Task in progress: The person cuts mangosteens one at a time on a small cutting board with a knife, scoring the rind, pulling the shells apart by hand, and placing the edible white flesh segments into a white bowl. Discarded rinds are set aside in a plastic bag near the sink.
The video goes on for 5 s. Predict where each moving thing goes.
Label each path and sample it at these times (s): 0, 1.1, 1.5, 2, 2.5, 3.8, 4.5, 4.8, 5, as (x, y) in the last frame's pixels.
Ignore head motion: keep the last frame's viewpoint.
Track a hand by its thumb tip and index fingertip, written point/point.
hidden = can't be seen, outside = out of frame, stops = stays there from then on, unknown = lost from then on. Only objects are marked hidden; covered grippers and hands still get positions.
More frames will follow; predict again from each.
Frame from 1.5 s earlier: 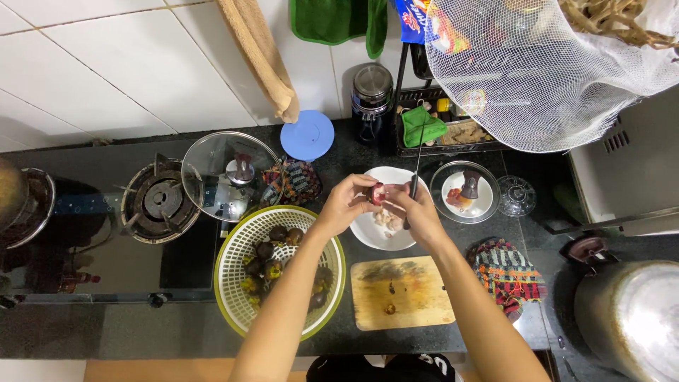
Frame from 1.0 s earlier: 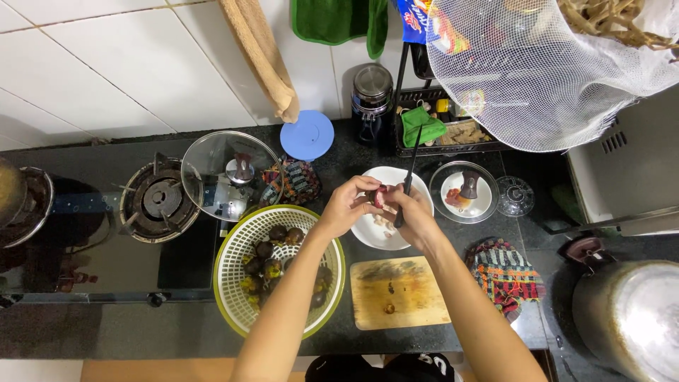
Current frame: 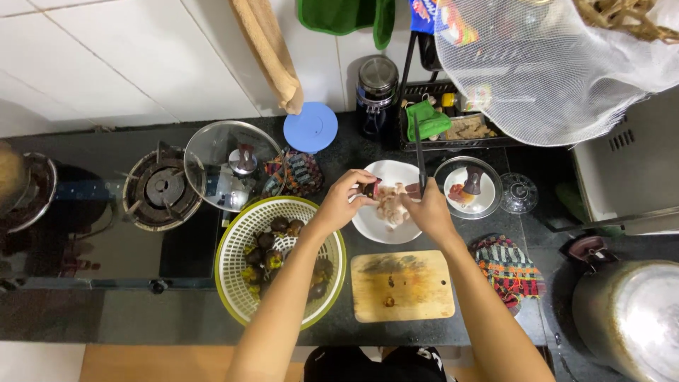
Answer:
black-handled kitchen knife: (420, 161) (415, 266) outside outside outside (412, 242) (420, 250) (411, 242) (409, 243)
opened mangosteen shell: (370, 190) (341, 286) (469, 346) outside hidden hidden hidden hidden hidden
left hand: (365, 199)/(373, 182) (351, 299)/(347, 278) (477, 360)/(478, 337) outside outside (372, 282)/(372, 269) (373, 270)/(389, 252) (377, 275)/(381, 257) (380, 276)/(383, 256)
right hand: (403, 196)/(416, 188) (389, 300)/(404, 295) (525, 381)/outside outside outside (392, 278)/(408, 272) (397, 283)/(414, 278) (394, 280)/(410, 276) (396, 278)/(411, 273)

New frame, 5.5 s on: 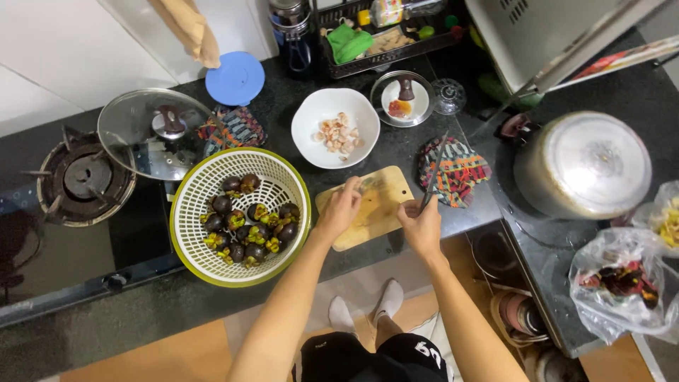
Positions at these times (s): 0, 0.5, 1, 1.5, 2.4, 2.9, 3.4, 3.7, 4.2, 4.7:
black-handled kitchen knife: (433, 178) (441, 190) (490, 202) outside (670, 248) (412, 192) (430, 192) (431, 197) (523, 213) outside
small rind scraps: (356, 191) (362, 191) (368, 191) (660, 276) hidden hidden hidden hidden hidden hidden
left hand: (358, 199)/(359, 181) (364, 197)/(378, 176) (376, 190)/(374, 171) outside (637, 280)/(630, 255) (389, 209)/(367, 182) (406, 242)/(391, 204) (409, 268)/(400, 219) (414, 221)/(432, 208) (666, 288)/(661, 280)
right hand: (400, 205)/(415, 201) (403, 213)/(420, 215) (441, 220)/(462, 225) outside (639, 275)/(645, 276) (408, 221)/(411, 204) (419, 212)/(413, 197) (420, 206)/(412, 196) (494, 243)/(488, 229) outside

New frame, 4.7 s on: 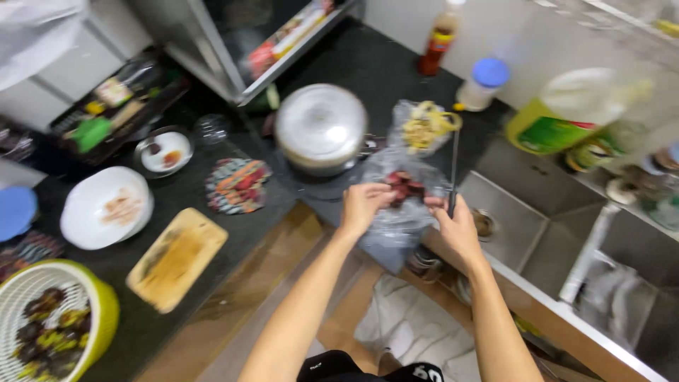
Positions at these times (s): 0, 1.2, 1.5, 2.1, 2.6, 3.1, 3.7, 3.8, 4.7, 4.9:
black-handled kitchen knife: (454, 178) (639, 249) (648, 244) (554, 187) (545, 209) (542, 219) (560, 214) (564, 212) (546, 220) (566, 213)
left hand: (390, 192)/(393, 186) outside (674, 205)/outside (541, 199)/(537, 204) (560, 192)/(551, 201) (554, 205)/(546, 202) (573, 204)/(563, 203) (575, 203)/(563, 201) (511, 210)/(505, 207) (531, 189)/(529, 186)
right hand: (435, 209)/(434, 199) (631, 248)/(633, 243) (643, 245)/(643, 239) (562, 204)/(573, 205) (559, 205)/(547, 210) (601, 202)/(602, 196) (665, 188)/(672, 172) (674, 188)/outside (554, 238)/(550, 244) (573, 249)/(568, 243)

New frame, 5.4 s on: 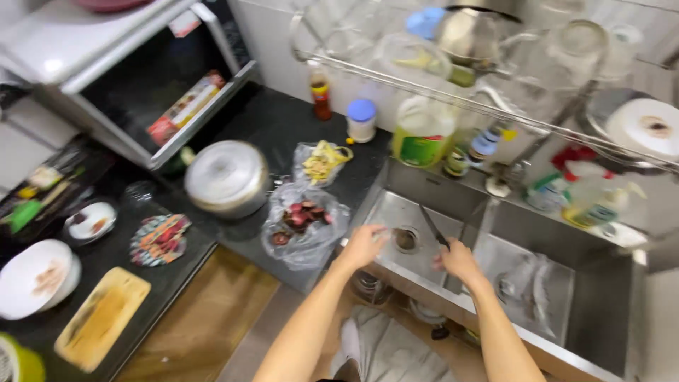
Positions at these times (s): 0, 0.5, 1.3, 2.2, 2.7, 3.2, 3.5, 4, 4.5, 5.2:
black-handled kitchen knife: (435, 230) (219, 258) outside (63, 307) (108, 321) (105, 327) (107, 326) (108, 329) (111, 329) (125, 317)
dark purple mangosteen: hidden outside outside outside (36, 339) (40, 332) (35, 333) (29, 336) stops
left hand: (386, 239)/(383, 227) (191, 270)/(193, 273) outside (33, 348)/(22, 331) (115, 330)/(105, 319) (107, 330)/(100, 319) stops
right hand: (442, 246)/(442, 243) (233, 275)/(232, 271) outside (69, 329)/(79, 322) (113, 339)/(127, 331) (115, 341)/(129, 334) (119, 342)/(132, 334) (117, 342)/(130, 335) (122, 343)/(133, 337) (138, 333)/(147, 324)

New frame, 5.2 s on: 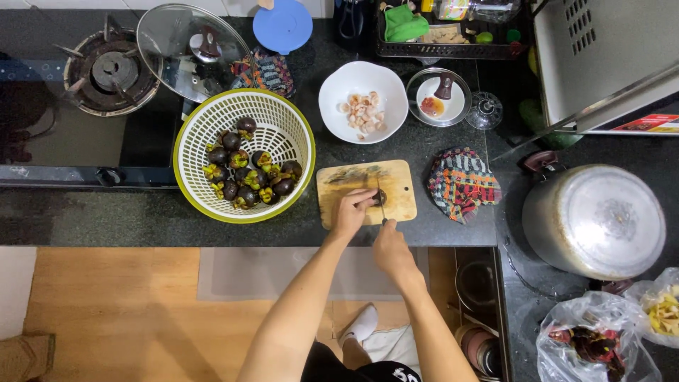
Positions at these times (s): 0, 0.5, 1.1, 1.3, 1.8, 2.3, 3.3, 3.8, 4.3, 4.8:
black-handled kitchen knife: (382, 206) (384, 220) (380, 201) (380, 194) (384, 210) (386, 194) (380, 201) (379, 203) (381, 199) (381, 194)
left hand: (367, 200)/(376, 191) (374, 198)/(374, 190) (375, 189)/(374, 184) (374, 184)/(373, 181) (375, 196)/(373, 188) (379, 186)/(376, 181) (373, 185)/(366, 190) (372, 193)/(372, 184) (375, 188)/(371, 186) (376, 184)/(370, 187)
right hand: (382, 233)/(389, 231) (382, 248)/(389, 246) (378, 228)/(384, 230) (378, 220)/(384, 221) (381, 237)/(389, 240) (382, 218)/(388, 220) (377, 226)/(381, 228) (375, 230)/(381, 234) (377, 228)/(382, 230) (379, 220)/(385, 221)

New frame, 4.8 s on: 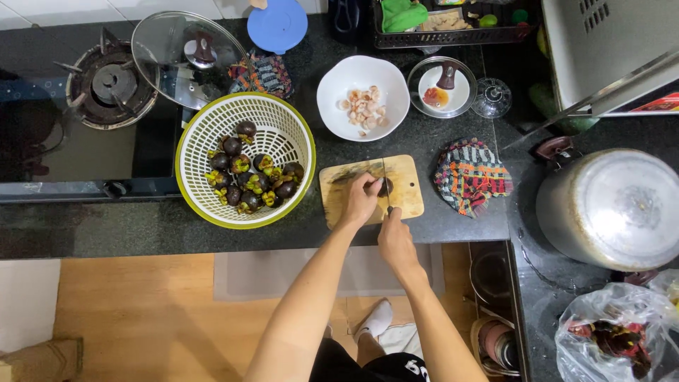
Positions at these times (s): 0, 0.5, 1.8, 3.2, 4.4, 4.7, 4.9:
black-handled kitchen knife: (386, 191) (393, 215) (390, 203) (394, 198) (438, 111) (423, 157) (412, 163)
dark purple mangosteen: (383, 187) (385, 193) (383, 184) (381, 180) (382, 145) (374, 165) (374, 164)
cut mangosteen rind cap: hidden hidden hidden hidden (408, 146) (396, 176) (393, 177)
left hand: (380, 181)/(375, 185) (383, 188)/(378, 193) (374, 191)/(379, 180) (377, 178)/(375, 175) (368, 133)/(384, 138) (366, 161)/(372, 154) (374, 174)/(376, 153)
right hand: (385, 218)/(391, 219) (391, 244)/(399, 245) (390, 229)/(396, 230) (392, 220)/(398, 221) (422, 141)/(406, 138) (397, 180)/(402, 168) (392, 186)/(399, 174)

